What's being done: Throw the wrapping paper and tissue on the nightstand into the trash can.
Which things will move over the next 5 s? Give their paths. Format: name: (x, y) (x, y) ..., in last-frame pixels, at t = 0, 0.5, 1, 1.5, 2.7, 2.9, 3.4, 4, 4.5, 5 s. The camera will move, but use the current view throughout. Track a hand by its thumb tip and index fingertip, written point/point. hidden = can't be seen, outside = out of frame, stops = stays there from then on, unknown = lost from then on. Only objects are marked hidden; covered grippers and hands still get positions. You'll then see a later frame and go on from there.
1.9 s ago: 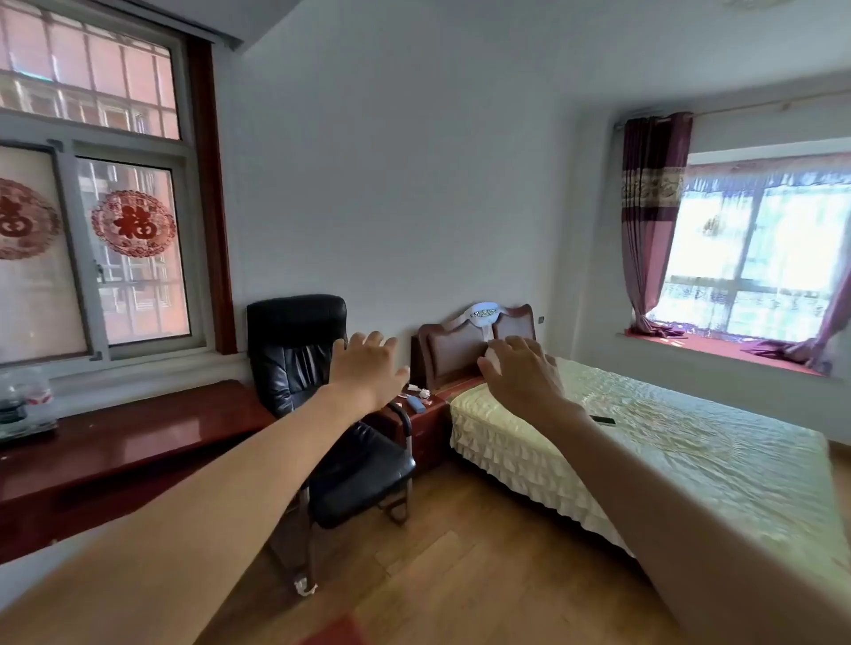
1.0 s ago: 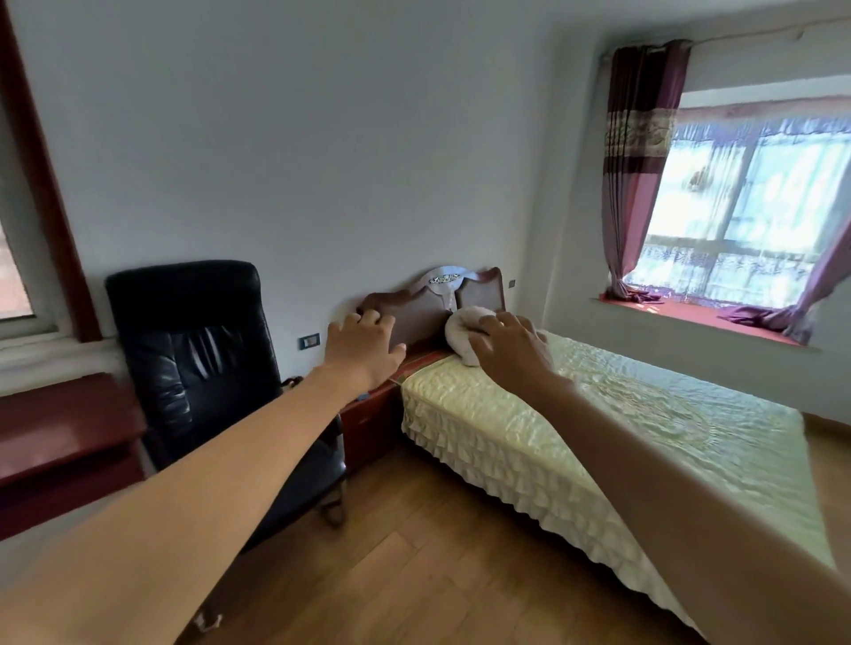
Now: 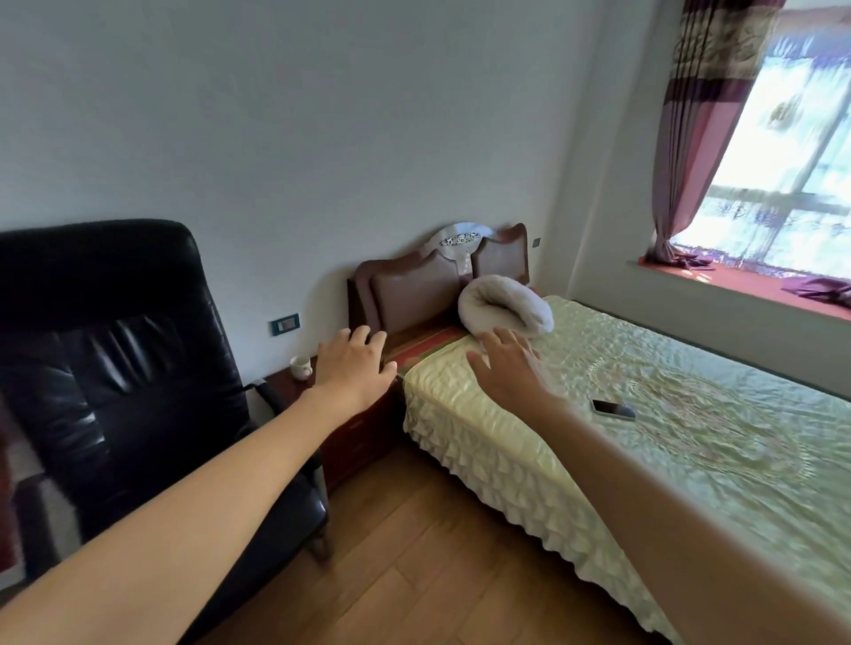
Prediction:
left hand: (393, 360)/(382, 332) (415, 301)/(402, 288) (381, 297)/(370, 287) (358, 303)/(349, 299) (334, 331)/(324, 332) (334, 342)/(325, 344) (338, 367)/(330, 367) (338, 371)/(325, 369) (344, 371)/(323, 366) (339, 359)/(330, 352)
right hand: (471, 350)/(479, 331) (468, 281)/(471, 270) (426, 286)/(428, 280) (400, 288)/(400, 286) (355, 316)/(353, 316) (353, 328)/(351, 327) (355, 353)/(352, 347) (350, 358)/(348, 351) (352, 353)/(349, 352) (352, 346)/(348, 345)

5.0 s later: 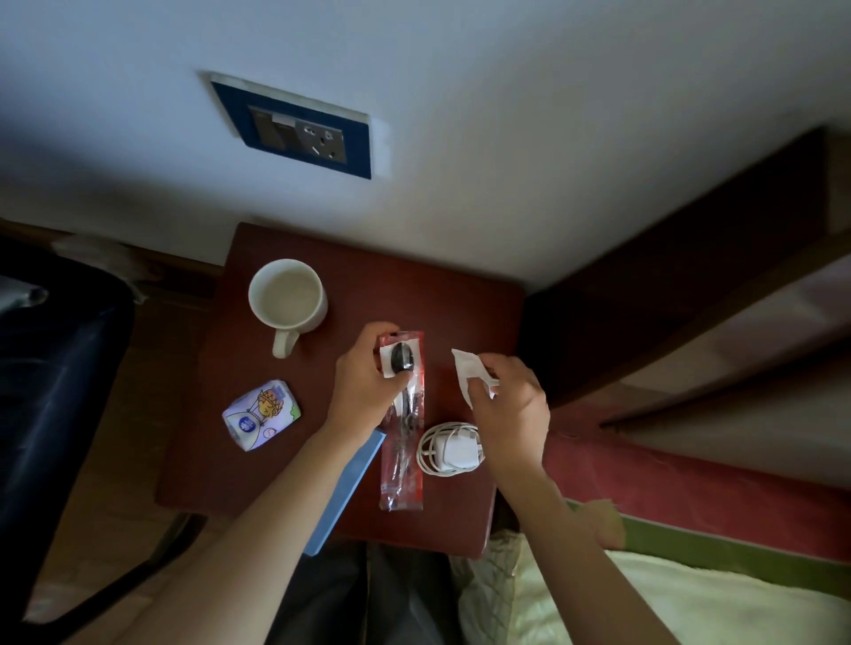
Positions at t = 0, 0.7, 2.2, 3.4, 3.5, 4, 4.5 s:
red and clear plastic wrapper: (402, 419) (324, 427) hidden hidden hidden hidden hidden
crumpled white tissue: (472, 374) (580, 409) hidden hidden hidden hidden hidden
left hand: (411, 374)/(406, 336) (325, 435)/(262, 342) unknown
right hand: (480, 380)/(479, 360) (596, 427)/(599, 384) unknown

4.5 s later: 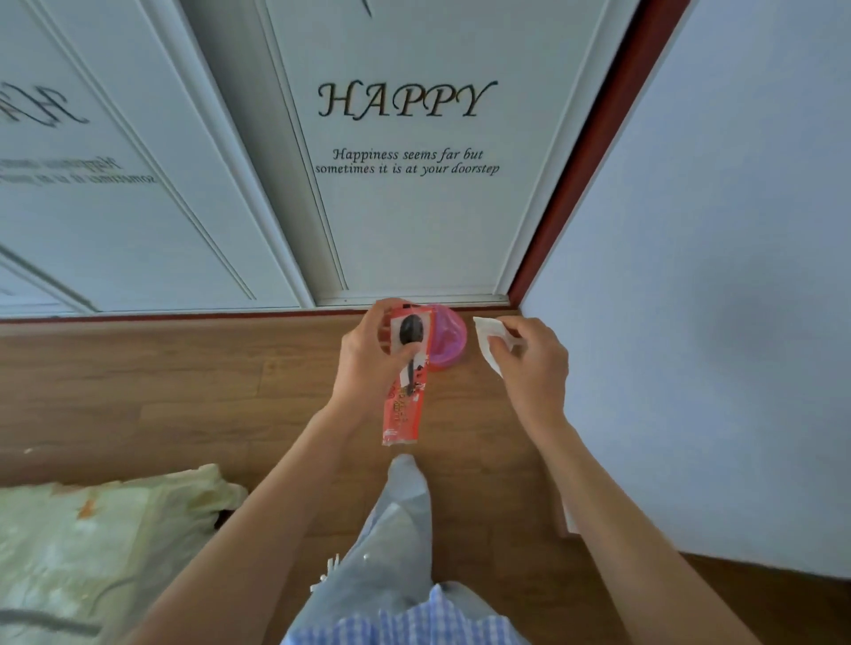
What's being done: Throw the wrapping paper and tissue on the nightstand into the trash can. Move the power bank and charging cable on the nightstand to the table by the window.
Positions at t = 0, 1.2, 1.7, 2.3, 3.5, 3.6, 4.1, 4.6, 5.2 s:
red and clear plastic wrapper: (407, 376) (436, 290) (434, 324) (437, 329) (437, 329) (437, 329) (437, 329) (437, 329) hidden
crumpled white tissue: (492, 339) (485, 281) (463, 318) (432, 333) (426, 343) (426, 343) (426, 343) (426, 343) hidden
left hand: (421, 344)/(404, 306) (437, 270)/(429, 263) (438, 312)/(428, 301) (424, 322)/(419, 313) (369, 260)/(353, 247) (367, 261)/(346, 248) (340, 349)/(303, 349) outside outside
right hand: (493, 337)/(498, 321) (481, 267)/(484, 261) (460, 308)/(462, 302) (433, 328)/(434, 322) (402, 231)/(404, 221) (397, 229)/(395, 217) (345, 287)/(325, 274) (251, 571)/(201, 564) outside

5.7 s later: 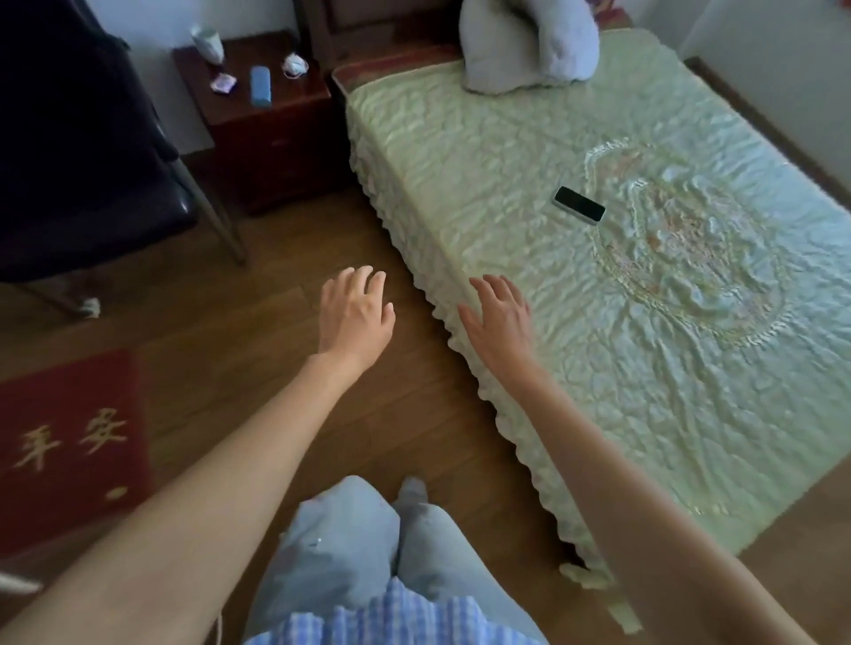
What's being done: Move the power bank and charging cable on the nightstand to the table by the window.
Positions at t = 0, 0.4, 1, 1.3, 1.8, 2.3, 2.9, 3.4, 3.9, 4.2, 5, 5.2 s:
blue power bank: (261, 85) (261, 85) (261, 85) (261, 85) (261, 85) (261, 85) (261, 85) (261, 85) (260, 79) (260, 77) (202, 23) (173, 24)
white charger with coiled cable: (294, 65) (294, 65) (294, 65) (294, 65) (294, 65) (294, 65) (294, 65) (294, 65) (293, 73) (293, 76) (233, 6) (207, 3)
left hand: (385, 304)/(374, 277) (329, 208)/(316, 187) (270, 100)/(257, 86) (278, 36)/(265, 24) (271, 9)/(258, 3) (249, 7)/(238, 2) (266, 70)/(250, 65) (274, 92)/(250, 83) (272, 85)/(250, 74) (272, 84)/(249, 72) (222, 31)/(184, 15) (197, 31)/(152, 17)
right hand: (462, 300)/(475, 277) (392, 195)/(401, 178) (325, 81)/(332, 71) (325, 15)/(329, 10) outside outside (286, 41)/(284, 34) (292, 62)/(291, 51) (294, 79)/(286, 64) (297, 81)/(289, 69) (239, 11)/outside (216, 11)/outside

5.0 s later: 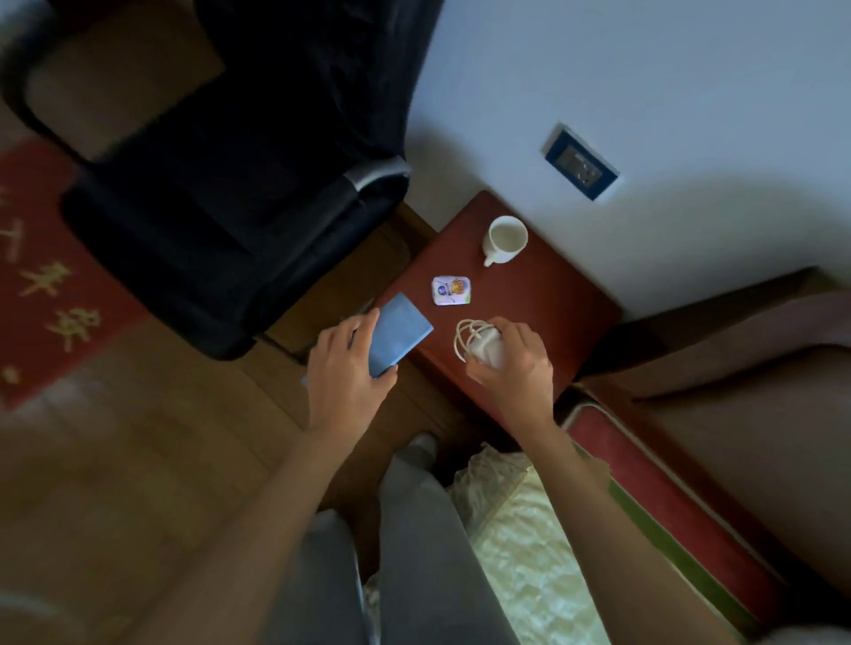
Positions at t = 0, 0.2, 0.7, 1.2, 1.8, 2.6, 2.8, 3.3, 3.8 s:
blue power bank: (380, 342) (264, 366) outside outside outside outside outside outside outside
white charger with coiled cable: (480, 343) (390, 361) outside outside outside outside outside outside outside
left hand: (395, 371)/(372, 312) (287, 398)/(243, 335) outside outside outside outside outside outside outside
right hand: (471, 360)/(492, 328) (381, 385)/(398, 341) outside outside outside outside outside outside outside

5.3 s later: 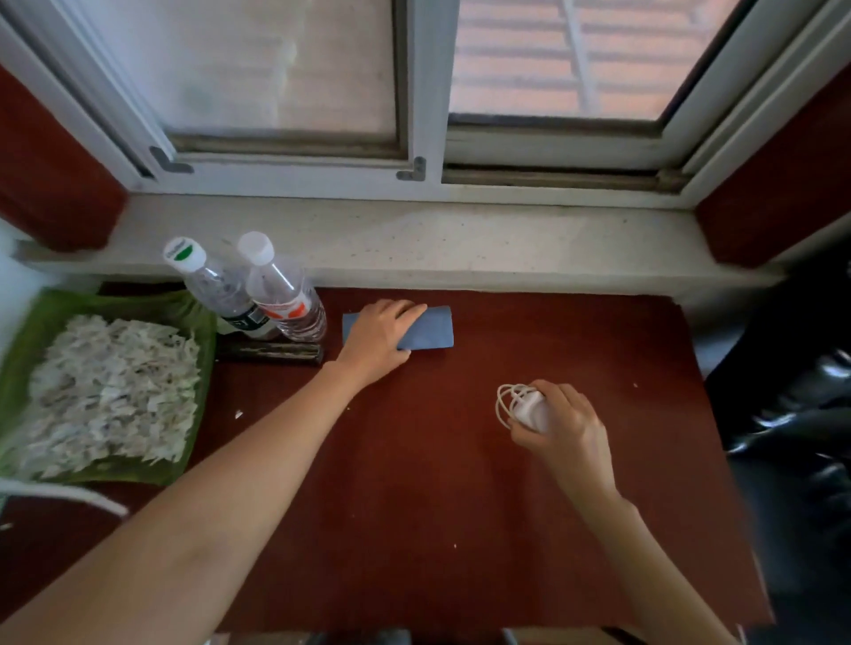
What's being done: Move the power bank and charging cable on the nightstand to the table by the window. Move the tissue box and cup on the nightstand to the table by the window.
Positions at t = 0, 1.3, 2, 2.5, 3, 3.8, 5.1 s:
white charger with coiled cable: (524, 407) (458, 330) (467, 329) (467, 329) (467, 329) hidden hidden
left hand: (403, 355)/(418, 310) (380, 370)/(376, 340) (389, 373)/(384, 343) (549, 518)/(563, 482) outside outside outside
right hand: (515, 425)/(533, 388) (449, 345)/(468, 320) (476, 351)/(502, 327) (664, 606)/(696, 591) outside outside outside

